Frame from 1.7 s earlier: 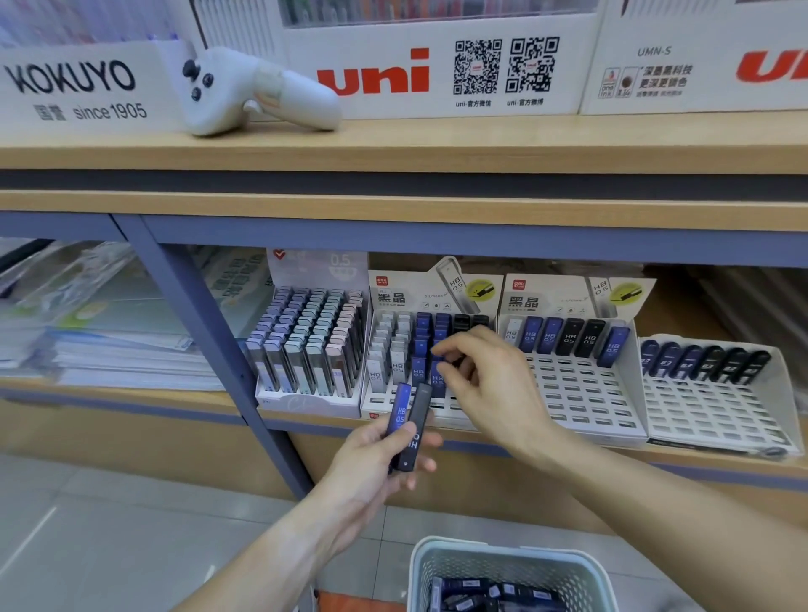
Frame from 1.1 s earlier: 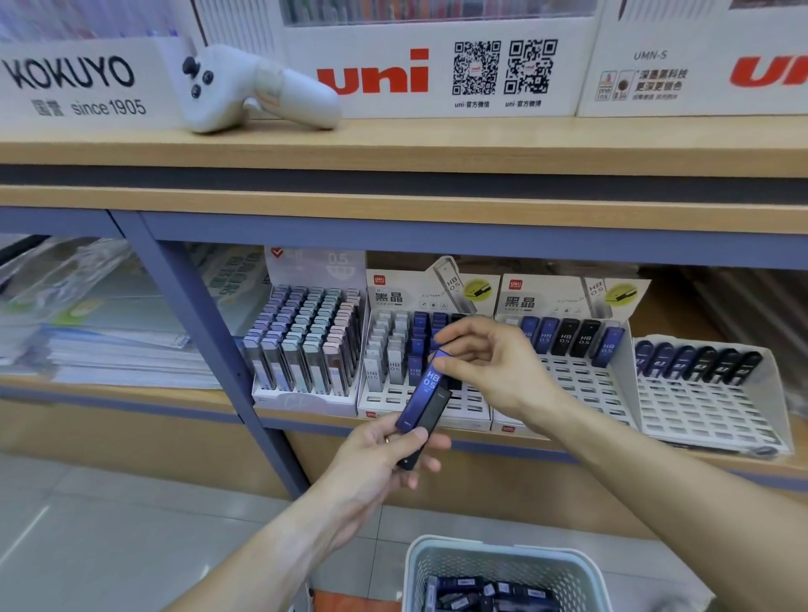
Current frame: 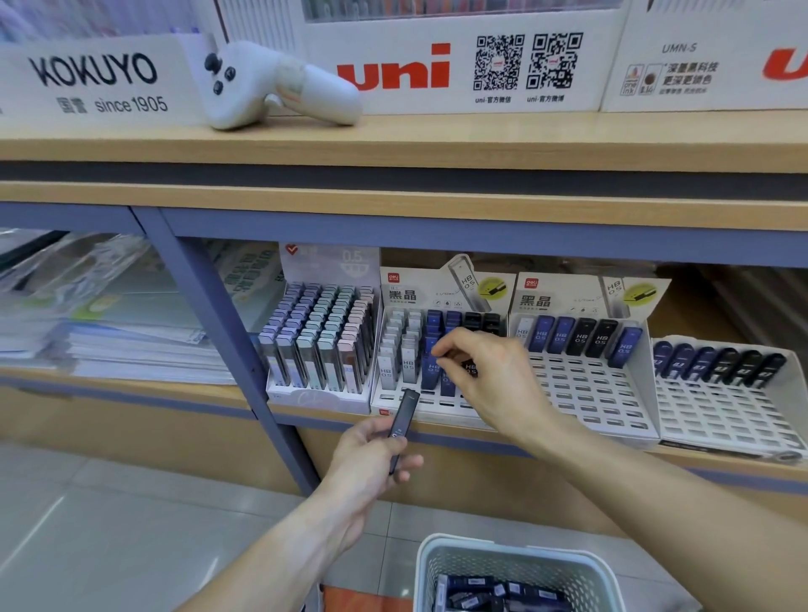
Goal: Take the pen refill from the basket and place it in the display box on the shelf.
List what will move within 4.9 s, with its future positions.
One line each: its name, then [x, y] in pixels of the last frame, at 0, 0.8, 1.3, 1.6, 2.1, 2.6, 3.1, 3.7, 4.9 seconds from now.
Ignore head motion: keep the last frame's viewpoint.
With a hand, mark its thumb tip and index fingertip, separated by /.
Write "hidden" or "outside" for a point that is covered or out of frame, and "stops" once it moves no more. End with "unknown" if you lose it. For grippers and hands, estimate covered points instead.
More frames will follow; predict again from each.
black lead refill case: [401, 423] [417, 412] [461, 428] [490, 398] [490, 370] [490, 370] [485, 364] stops
left hand: [403, 442]/[396, 421] [416, 421]/[411, 409] [471, 418]/[459, 396] [475, 414]/[474, 392] [469, 419]/[470, 398] [469, 425]/[471, 399] outside/[498, 575] outside/[473, 598] outside
right hand: [441, 358]/[435, 350] [443, 371]/[435, 363] [486, 408]/[483, 384] [507, 386]/[510, 364] [500, 370]/[499, 355] [505, 376]/[497, 347] outside/[545, 589] outside outside

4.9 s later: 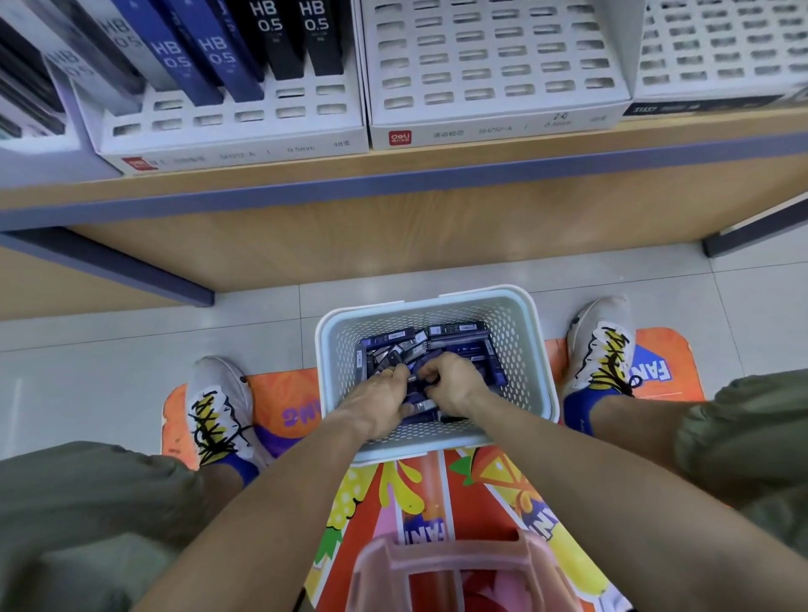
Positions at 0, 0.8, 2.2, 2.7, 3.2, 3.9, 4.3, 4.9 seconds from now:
blue lead refill case: hidden [420, 345] outside outside [81, 11] [107, 30] [120, 39] [120, 39]
blue lead refill case: hidden [409, 332] [18, 23] [34, 111] [46, 137] [105, 119] outside [187, 29]
left hand: [413, 402]/[403, 384] [432, 309]/[434, 320] outside outside/[67, 59] [37, 8]/[86, 100] outside/[168, 115] [103, 35]/[148, 143] [154, 92]/[171, 130]
right hand: [431, 387]/[420, 379] [435, 318]/[429, 303] [211, 35]/outside outside [97, 4]/outside [102, 9]/outside outside outside

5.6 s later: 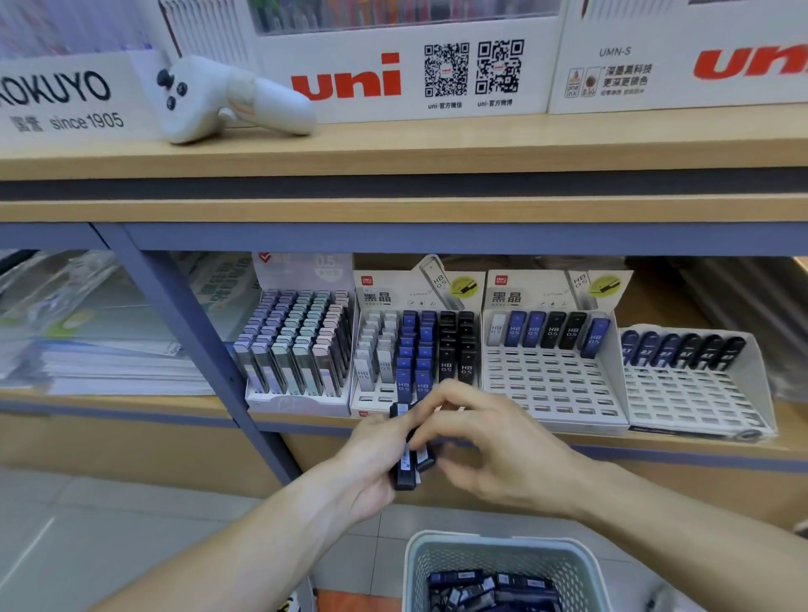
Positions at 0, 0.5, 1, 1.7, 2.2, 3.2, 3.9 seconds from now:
black lead refill case: [422, 448] [476, 381] [467, 368] [446, 376] stops
black lead refill case: [403, 452] [422, 462] [416, 437] [425, 422] [453, 411] [469, 374] [468, 369]
black lead refill case: hidden hidden hidden [406, 439] [424, 443] [438, 417] [447, 423]
white lead refill case: hidden hidden hidden hidden hidden [417, 422] [426, 436]
left hand: [439, 408]/[444, 421] [455, 389]/[457, 423] [425, 402]/[441, 420] [421, 406]/[446, 411] [448, 415]/[459, 422] [460, 418]/[443, 424] [461, 416]/[464, 418]
right hand: [440, 453]/[413, 445] [485, 365]/[499, 344] [478, 360]/[487, 348] [456, 367]/[447, 354] [467, 386]/[466, 368] [474, 366]/[469, 351] [463, 395]/[470, 381]

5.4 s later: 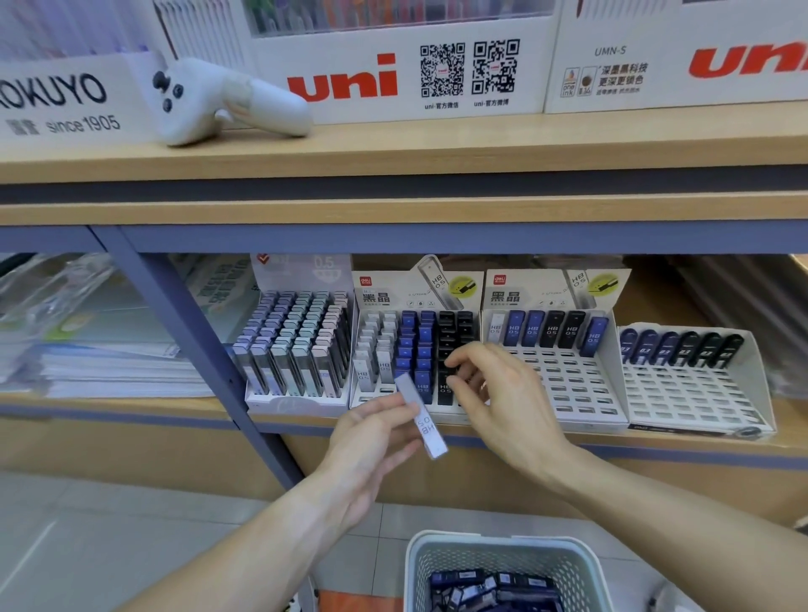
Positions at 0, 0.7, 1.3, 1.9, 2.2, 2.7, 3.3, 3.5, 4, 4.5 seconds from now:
white lead refill case: [420, 415] [382, 366] [381, 373] stops
left hand: [420, 408]/[416, 399] [368, 415]/[365, 388] [374, 418]/[375, 373] [381, 414]/[378, 375] [409, 433]/[418, 422] outside/[495, 579] outside outside outside outside
right hand: [452, 380]/[448, 366] [394, 356]/[397, 338] [383, 364]/[380, 354] [390, 373]/[387, 354] [436, 436]/[434, 415] outside/[543, 597] outside outside outside outside

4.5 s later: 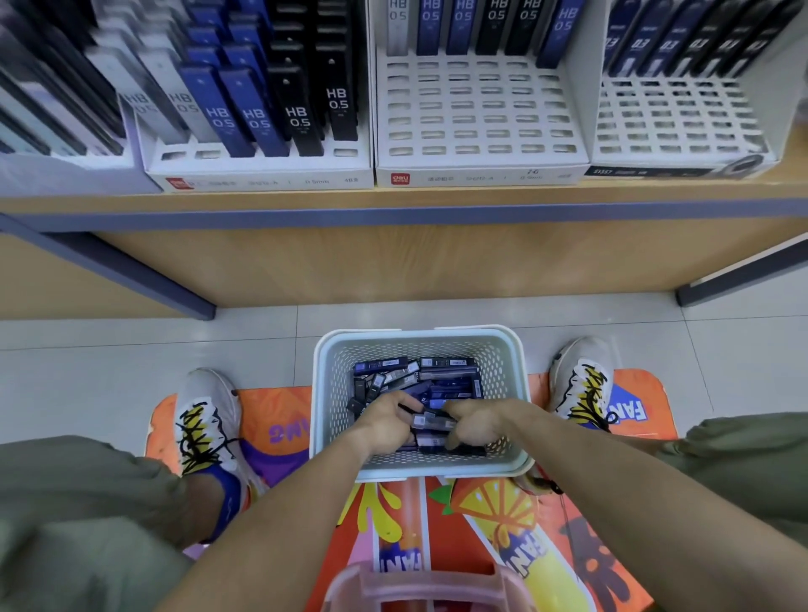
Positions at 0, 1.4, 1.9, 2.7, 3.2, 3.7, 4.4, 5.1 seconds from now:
black lead refill case: hidden hidden hidden outside outside [261, 5] outside outside
white lead refill case: hidden [210, 11] [204, 91] [274, 141] [278, 136] [272, 118] [276, 113] outside
blue lead refill case: hidden hidden hidden [229, 85] [229, 81] [224, 64] [246, 61] [105, 150]
blue and white pair of lead refill cases: hidden [140, 30] [158, 100] [221, 155] [221, 150] [210, 140] [223, 134] [76, 160]
left hand: [402, 435]/[418, 413] outside [200, 46]/[238, 69] [271, 142]/[286, 141] [277, 132]/[295, 136] [258, 107]/[287, 129] [269, 102]/[314, 123] [119, 155]/[162, 159]
right hand: [443, 446]/[445, 414] outside outside [335, 57]/[324, 5] [328, 43]/outside [326, 69]/[320, 32] [292, 50]/outside outside

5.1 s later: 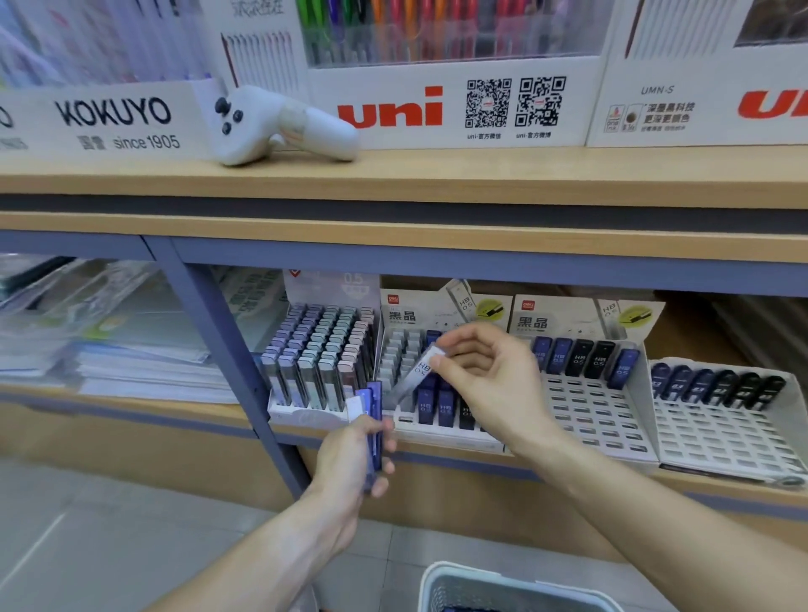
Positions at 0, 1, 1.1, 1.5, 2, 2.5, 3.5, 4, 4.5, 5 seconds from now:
white lead refill case: [415, 375] [377, 401] [379, 401] hidden hidden hidden [394, 397] stops
blue lead refill case: [375, 423] [354, 426] [355, 425] [376, 421] [417, 417] [466, 383] [549, 359] [546, 356] [544, 359] hidden
blue and white pair of lead refill cases: [361, 427] [337, 433] [338, 433] [352, 435] [382, 437] [384, 410] [529, 404] [529, 397] stops
left hand: [382, 426]/[398, 429] [360, 430]/[359, 426] [362, 430]/[363, 425] [373, 424]/[383, 423] [406, 424]/[424, 429] [408, 400]/[418, 403] [534, 407]/[552, 400] [538, 399]/[546, 388] stops
right hand: [432, 361]/[440, 348] [372, 389]/[370, 378] [375, 390]/[373, 379] [397, 393]/[375, 367] [427, 391]/[434, 375] [484, 357]/[490, 345] [565, 358]/[560, 348] [556, 347]/[547, 337] [558, 348]/[542, 336] [556, 355]/[545, 342]

